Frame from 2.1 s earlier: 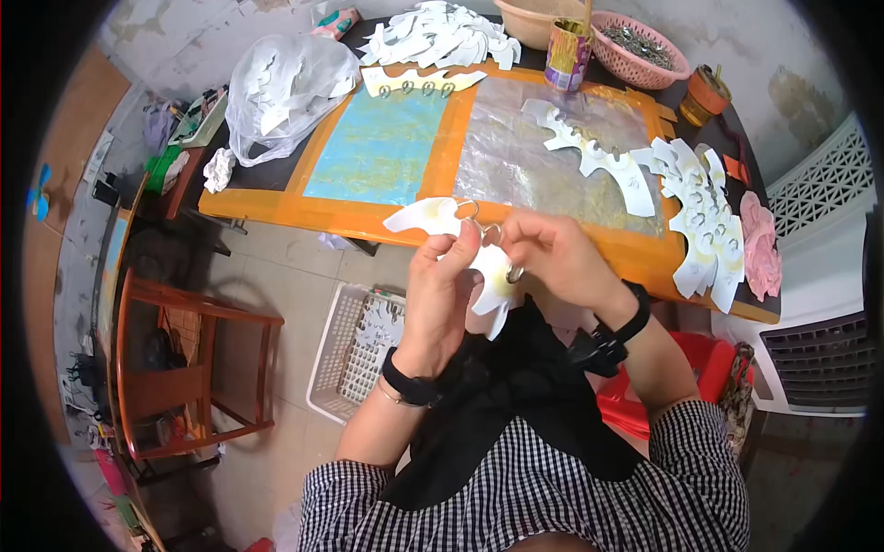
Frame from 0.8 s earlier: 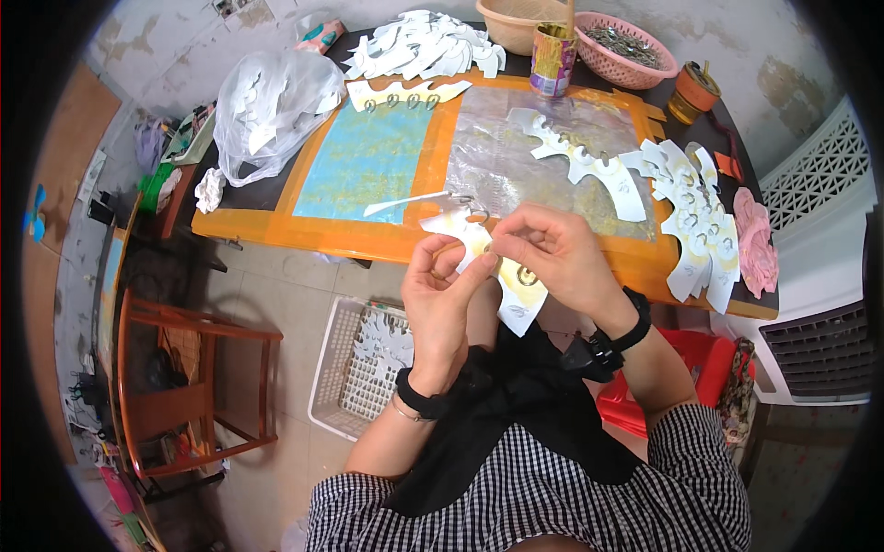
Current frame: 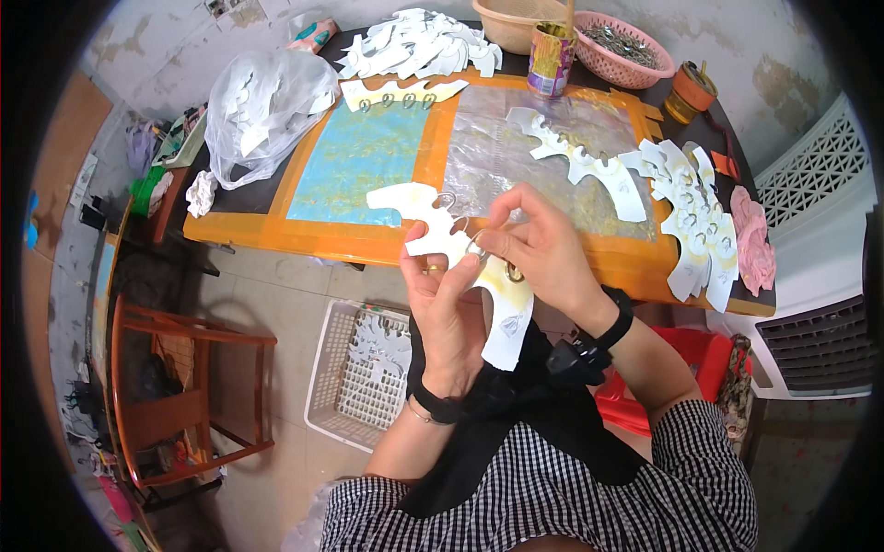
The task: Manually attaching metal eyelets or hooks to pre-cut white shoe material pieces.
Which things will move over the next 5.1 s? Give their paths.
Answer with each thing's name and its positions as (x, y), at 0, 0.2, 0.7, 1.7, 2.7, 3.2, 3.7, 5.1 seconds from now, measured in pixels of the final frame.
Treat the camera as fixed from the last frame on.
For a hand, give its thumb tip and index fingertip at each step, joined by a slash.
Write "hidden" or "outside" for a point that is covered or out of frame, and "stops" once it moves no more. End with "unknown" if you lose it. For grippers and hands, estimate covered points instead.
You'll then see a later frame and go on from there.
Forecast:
white notched shoe piece with metal loops: (463, 251) (456, 246) (480, 226) (497, 235) (507, 247) stops
oval metal eyelet ring: (477, 243) (471, 237) (502, 217) hidden hidden hidden hidden hidden
left hand: (472, 260)/(424, 223) (470, 255)/(409, 219) (499, 264)/(425, 210) (503, 242)/(497, 190) (504, 242)/(504, 237) (503, 242)/(500, 234) (504, 242)/(499, 234) (496, 226)/(500, 218)
right hand: (480, 240)/(490, 233) (487, 242)/(489, 234) (509, 225)/(508, 209) (519, 234)/(525, 223) (527, 237)/(522, 225) (525, 225)/(525, 224) (528, 221)/(530, 219) (539, 238)/(527, 236)

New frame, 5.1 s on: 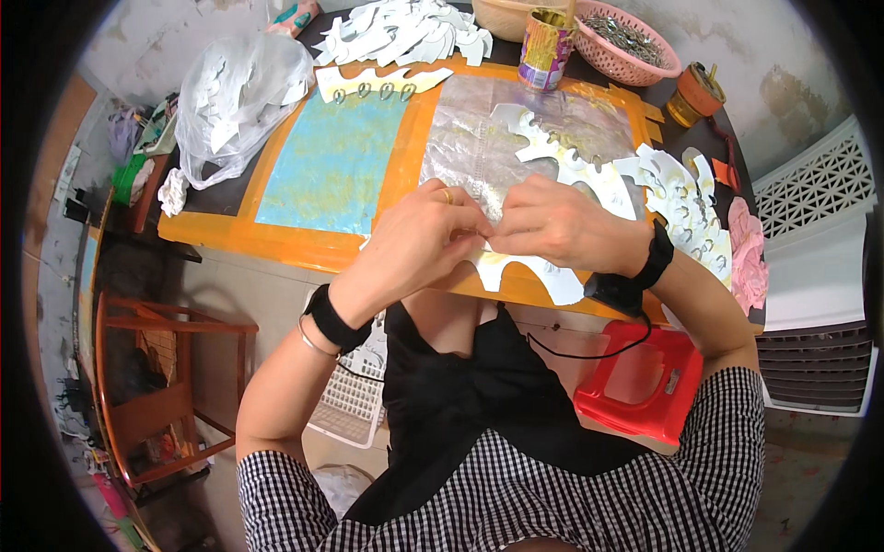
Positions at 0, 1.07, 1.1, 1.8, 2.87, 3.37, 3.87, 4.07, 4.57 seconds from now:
oval metal eyelet ring: hidden hidden hidden hidden (511, 225) (512, 222) (515, 230) (516, 228) (517, 241)
left hand: (474, 237)/(480, 228) (465, 273)/(473, 256) (466, 274)/(473, 256) (466, 258)/(458, 252) (462, 265)/(463, 248) (469, 284)/(474, 259) (473, 286)/(473, 276) (468, 279)/(476, 277) (476, 281)/(472, 263)
right hand: (521, 251)/(508, 248) (530, 269)/(501, 258) (531, 269)/(503, 258) (530, 275)/(514, 262) (533, 280)/(513, 263) (533, 277)/(514, 255) (525, 278)/(524, 265) (525, 280)/(519, 263) (507, 264)/(510, 249)

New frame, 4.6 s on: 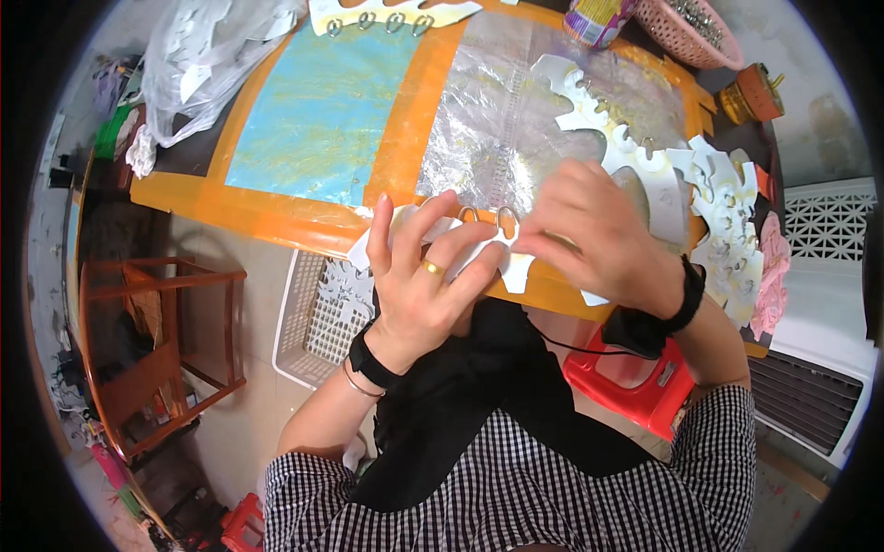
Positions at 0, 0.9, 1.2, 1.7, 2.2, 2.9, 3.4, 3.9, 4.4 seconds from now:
white notched shoe piece with metal loops: (495, 246) (440, 292) (451, 350) (451, 327) (446, 315) (425, 274) (401, 282) (392, 282) (438, 231)
oval metal eyelet ring: (507, 221) (498, 285) (478, 323) (489, 318) (478, 293) (461, 261) (435, 258) (426, 257) (478, 216)
oval metal eyelet ring: (548, 230) (554, 283) (538, 328) (534, 328) (529, 324) (502, 295) (491, 286) (481, 288) (527, 251)
left hand: (489, 266)/(488, 247) (445, 319)/(407, 252) (450, 317)/(446, 275) (441, 314)/(459, 289) (452, 301)/(440, 262) (497, 314)/(457, 249) (482, 310)/(414, 240) (478, 308)/(389, 234) (524, 275)/(445, 187)
right hand: (531, 254)/(538, 237) (492, 312)/(501, 255) (489, 353)/(500, 302) (495, 347)/(498, 298) (540, 320)/(516, 304) (508, 298)/(504, 289) (508, 287)/(503, 269) (508, 297)/(502, 282) (545, 270)/(544, 248)

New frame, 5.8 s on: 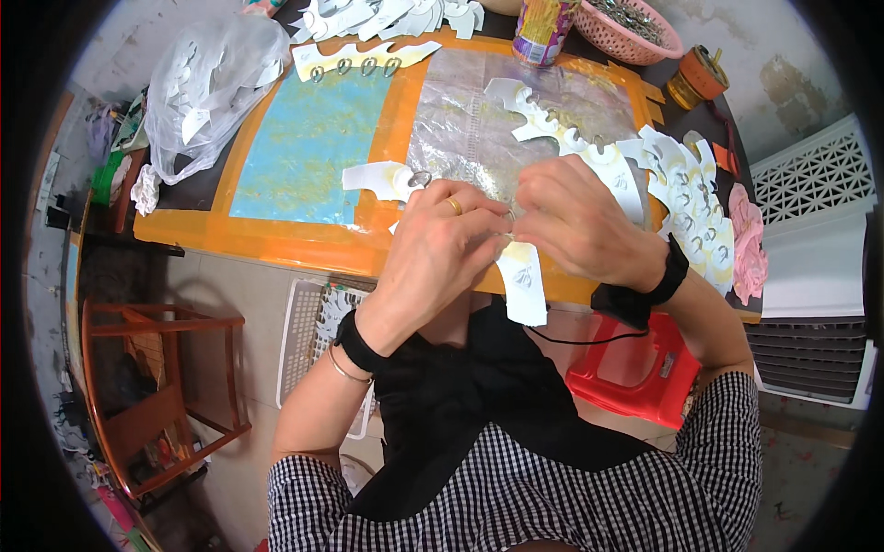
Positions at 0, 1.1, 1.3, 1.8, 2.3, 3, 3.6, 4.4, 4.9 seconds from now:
white notched shoe piece with metal loops: (508, 257) (509, 260) (512, 260) (510, 262) (511, 259) (511, 259) (510, 260) (498, 252) (482, 253)
right hand: (529, 237)/(536, 226) (538, 240)/(530, 229) (531, 237)/(524, 223) (532, 243)/(532, 231) (541, 231)/(537, 223) (535, 242)/(537, 236) (544, 251)/(540, 242) (536, 265)/(523, 245) (538, 271)/(526, 255)

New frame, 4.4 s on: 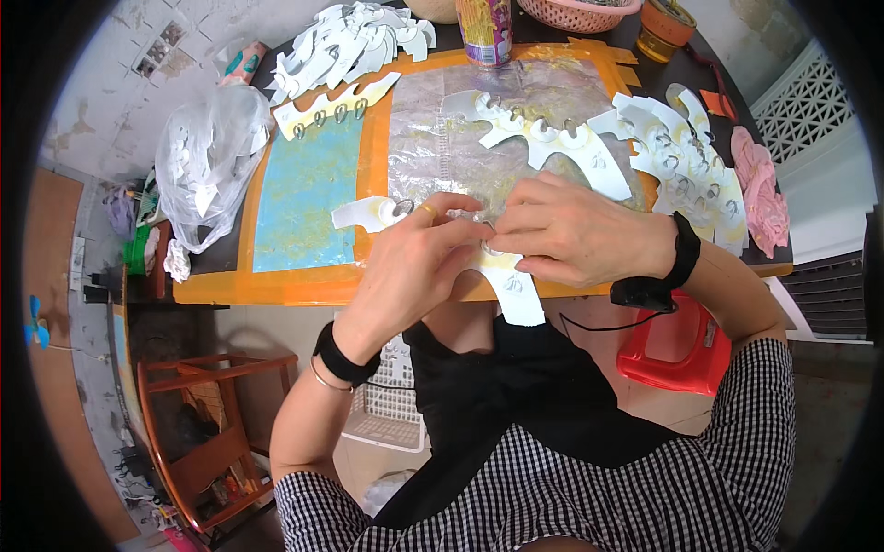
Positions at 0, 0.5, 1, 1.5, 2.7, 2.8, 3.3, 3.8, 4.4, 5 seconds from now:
white notched shoe piece with metal loops: (486, 261) (471, 264) (488, 261) (467, 259) (460, 265) (459, 264) (459, 266) (483, 267) (497, 266) (497, 264)
left hand: (470, 249)/(482, 234) (472, 246)/(477, 241) (467, 266)/(474, 258) (458, 259)/(455, 246) (467, 258)/(457, 253) (466, 259)/(456, 253) (466, 261)/(454, 249) (461, 267)/(466, 250) (482, 258)/(482, 244) (484, 263)/(481, 246)
right hand: (527, 265)/(509, 249) (531, 270)/(514, 257) (528, 262)/(514, 254) (530, 276)/(503, 253) (538, 273)/(514, 252) (539, 276)/(511, 252) (541, 286)/(503, 252) (537, 267)/(506, 248) (521, 244)/(509, 232) (510, 245)/(505, 238)

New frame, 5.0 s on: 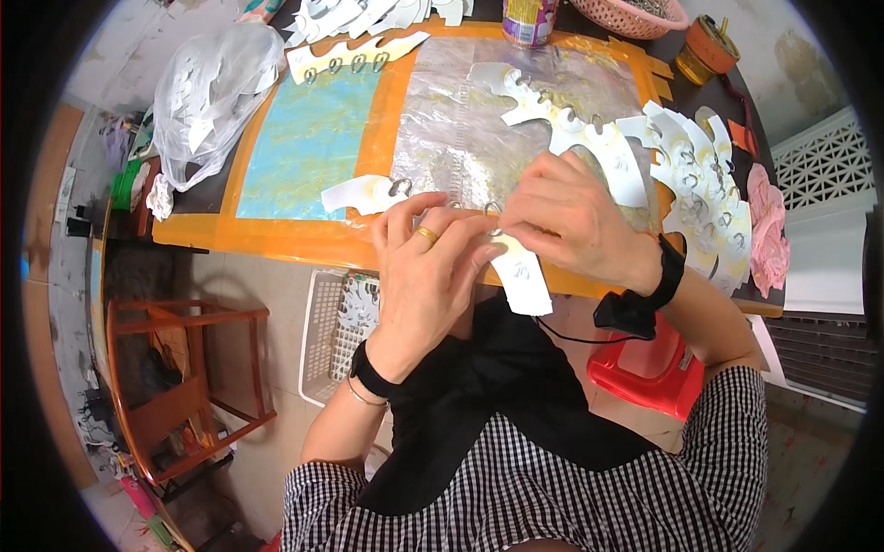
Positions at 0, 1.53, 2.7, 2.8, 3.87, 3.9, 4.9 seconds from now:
white notched shoe piece with metal loops: (500, 248) (452, 251) (455, 250) (456, 248) (431, 273) (432, 279) (456, 293)
oval metal eyelet ring: hidden (459, 232) (456, 235) (457, 237) (462, 260) (463, 266) (475, 265)
oval metal eyelet ring: (493, 211) (496, 234) (497, 238) (497, 236) (477, 294) stops
left hand: (486, 244)/(487, 226) (490, 299)/(478, 260) (491, 290)/(497, 268) (491, 288)/(499, 266) (456, 322)/(430, 291) (456, 319)/(432, 294) (466, 337)/(450, 315)
right hand: (517, 231)/(514, 222) (537, 268)/(532, 257) (546, 264)/(525, 238) (544, 264)/(527, 238) (469, 309)/(485, 283) (468, 312)/(486, 287) (474, 322)/(471, 331)

